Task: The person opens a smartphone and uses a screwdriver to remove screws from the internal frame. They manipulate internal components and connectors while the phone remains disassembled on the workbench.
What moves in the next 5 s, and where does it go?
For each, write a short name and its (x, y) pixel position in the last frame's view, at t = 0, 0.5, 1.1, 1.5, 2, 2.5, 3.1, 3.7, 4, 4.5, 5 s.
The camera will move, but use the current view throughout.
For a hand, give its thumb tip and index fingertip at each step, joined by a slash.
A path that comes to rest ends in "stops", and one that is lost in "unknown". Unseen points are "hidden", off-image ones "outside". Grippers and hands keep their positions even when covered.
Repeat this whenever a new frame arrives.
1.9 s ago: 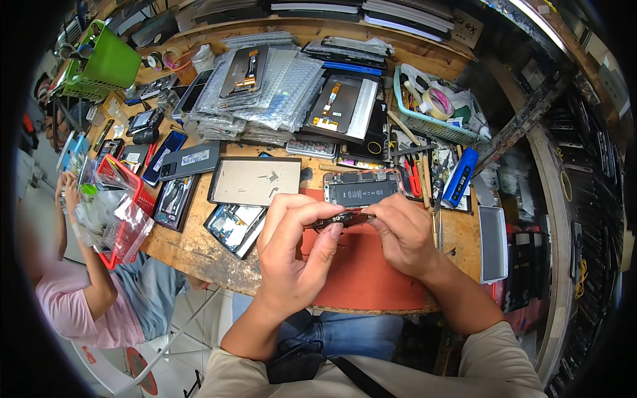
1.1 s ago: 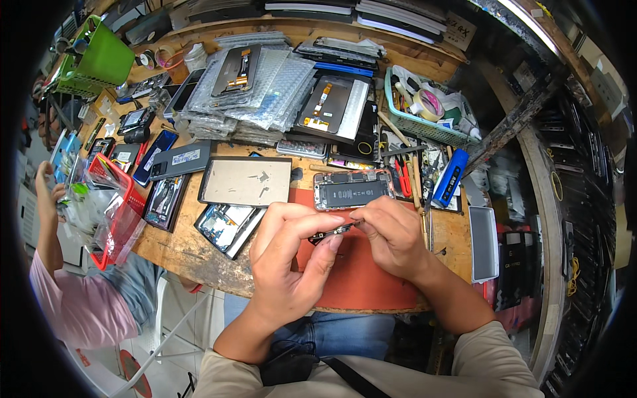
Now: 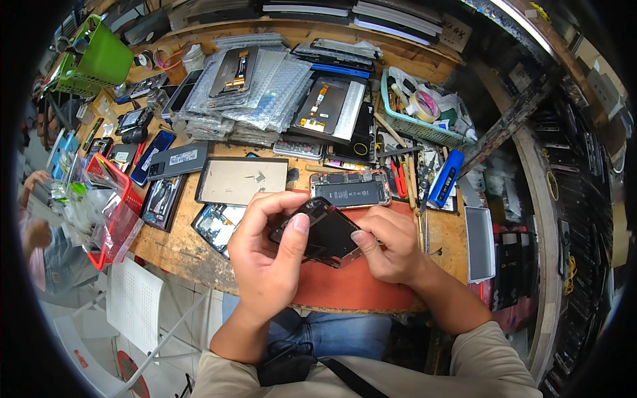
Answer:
black phone display assembly: (326, 233) (334, 237) (335, 236) (334, 235) (333, 238) (334, 224) (333, 221) (337, 200) (406, 139) (392, 140) (327, 190)
open phone body with battery: (350, 189) (350, 189) (350, 189) (350, 189) (350, 189) (350, 189) (350, 189) (350, 189) (364, 193) (350, 205) (317, 259)
left hand: (303, 220)/(302, 198) (298, 213)/(302, 198) (298, 209)/(303, 195) (299, 209)/(303, 197) (296, 210)/(302, 197) (277, 200)/(284, 172) (291, 195)/(298, 186) (275, 183)/(279, 161) (329, 207)/(336, 165) (325, 228)/(346, 174) (338, 232)/(315, 198)
right hand: (352, 235)/(357, 232) (360, 242)/(367, 242) (359, 240)/(366, 242) (359, 239)/(366, 240) (359, 239)/(365, 239) (364, 222)/(365, 226) (362, 219)/(363, 217) (366, 203)/(358, 185) (417, 159)/(408, 148) (402, 166)/(400, 153) (357, 218)/(356, 202)

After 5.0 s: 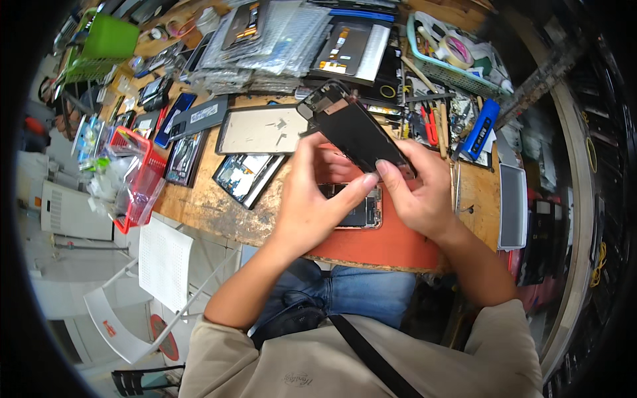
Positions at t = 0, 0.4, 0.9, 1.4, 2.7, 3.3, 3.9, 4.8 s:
black phone display assembly: (352, 132) (360, 136) (362, 139) (349, 150) (356, 146) (340, 169) (339, 171) (331, 177)
left hand: (364, 178)/(340, 142) (355, 176)/(351, 142) (330, 175)/(326, 146) (318, 171)/(314, 159) (264, 172)/(269, 179) (319, 226)/(325, 205) (321, 225)/(327, 208) (327, 227)/(331, 202)
right hand: (384, 164)/(383, 146) (385, 160)/(381, 135) (373, 169)/(378, 141) (369, 180)/(370, 145) (387, 162)/(384, 140) (374, 176)/(369, 158) (376, 176)/(370, 161) (372, 184)/(364, 168)

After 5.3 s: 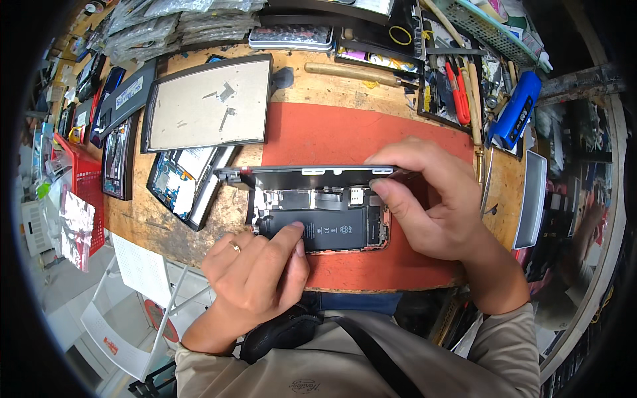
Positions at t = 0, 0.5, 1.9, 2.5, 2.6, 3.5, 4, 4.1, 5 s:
black phone display assembly: (311, 177) (307, 180) (305, 177) (303, 173) (309, 169) (311, 162) (307, 173) stops
left hand: (292, 245)/(295, 226) (302, 237)/(311, 204) (301, 235)/(312, 196) (301, 237)/(308, 194) (303, 234)/(311, 189) (259, 213)/(253, 193) (260, 214)/(262, 202) (257, 221)/(261, 209) (255, 219)/(256, 219)
right hand: (378, 186)/(371, 163) (371, 183)/(363, 166) (370, 182)/(361, 164) (369, 180)/(360, 160) (372, 177)/(362, 158) (374, 173)/(362, 152) (373, 180)/(362, 161) stops

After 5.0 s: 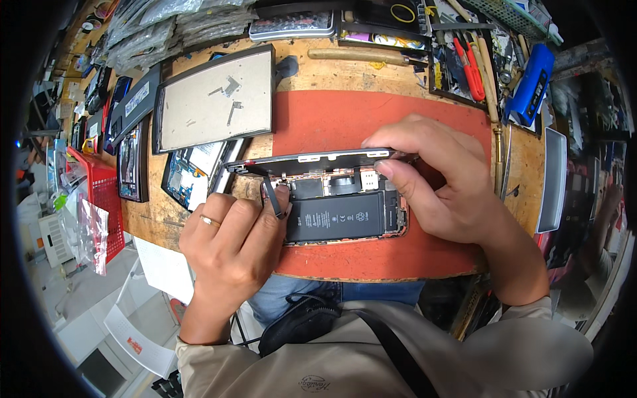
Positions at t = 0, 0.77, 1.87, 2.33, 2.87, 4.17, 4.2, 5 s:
black phone display assembly: (318, 162) (321, 152) (344, 146) (348, 135) (354, 124) (309, 156) stops
left hand: (270, 210)/(270, 211) (200, 237)/(187, 237) unknown
right hand: (384, 164)/(370, 145) (381, 160)/(369, 140) (395, 164)/(381, 144) (404, 139)/(393, 120) (402, 133)/(392, 111) (367, 160)/(352, 143) stops

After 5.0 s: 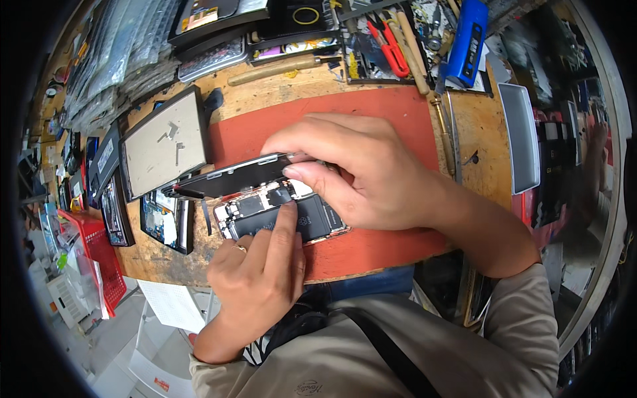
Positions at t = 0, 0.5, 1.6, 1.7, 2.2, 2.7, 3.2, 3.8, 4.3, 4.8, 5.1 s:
black phone display assembly: (237, 176) (241, 172) (246, 170) (245, 170) (259, 163) (270, 208) (286, 224) (293, 238) (296, 243) (295, 240) (292, 239)
open phone body with battery: (281, 217) (281, 217) (281, 217) (281, 217) (281, 217) (281, 217) (287, 230) (299, 237) (303, 243) (296, 241) (294, 240)
black-rimmed beige parts tray: (165, 141) (165, 141) (165, 141) (165, 141) (165, 141) (165, 141) (165, 141) (156, 151) (252, 124) (259, 128) (259, 128)
small thin metal bracket: (161, 137) (161, 137) (161, 137) (161, 137) (161, 137) (161, 137) (161, 137) (161, 137) (161, 137) (261, 116) (237, 85)
left hand: (292, 237)/(287, 203) (280, 247)/(289, 206) (296, 238)/(294, 195) (300, 239)/(296, 204) outside (245, 246)/(213, 183) (265, 265)/(245, 201) (283, 265)/(259, 210) (283, 272)/(266, 220) (275, 272)/(256, 217) (275, 271)/(256, 216)
right hand: (295, 169)/(273, 155) (295, 164)/(275, 150) (304, 160)/(282, 145) (305, 159)/(285, 145) (315, 158)/(294, 137) (341, 202)/(310, 179) (332, 156)/(310, 117) (233, 158)/(221, 139) (354, 137)/(352, 126) (289, 106)/(289, 96) (276, 77)/(286, 67)

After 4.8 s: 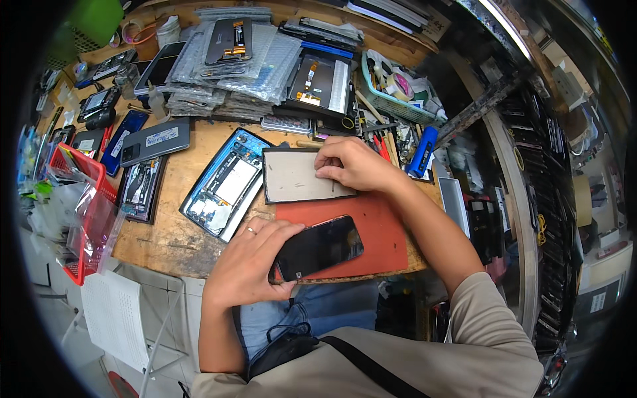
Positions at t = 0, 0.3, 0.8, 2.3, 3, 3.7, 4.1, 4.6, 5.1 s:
black phone display assembly: (318, 249) (316, 249) (317, 251) (316, 250) (312, 252) (313, 249) (314, 250) (316, 247) (309, 216)
small thin metal bracket: (320, 167) (322, 144) (367, 162) (353, 164) (356, 157) (355, 165) (355, 166) (355, 167) (344, 230)
left hand: (289, 281)/(299, 227) (289, 281)/(298, 226) (285, 287)/(297, 233) (286, 282)/(279, 250) (278, 285)/(272, 250) (278, 284)/(270, 247) (279, 288)/(279, 248) (285, 284)/(278, 238) (272, 234)/(267, 213)
right hand: (321, 171)/(320, 166) (325, 151)/(329, 147) (364, 163)/(363, 163) (358, 167)/(358, 164) (357, 163)/(356, 157) (356, 167)/(357, 163) (355, 168)/(356, 164) (356, 169)/(356, 164) (354, 231)/(353, 224)

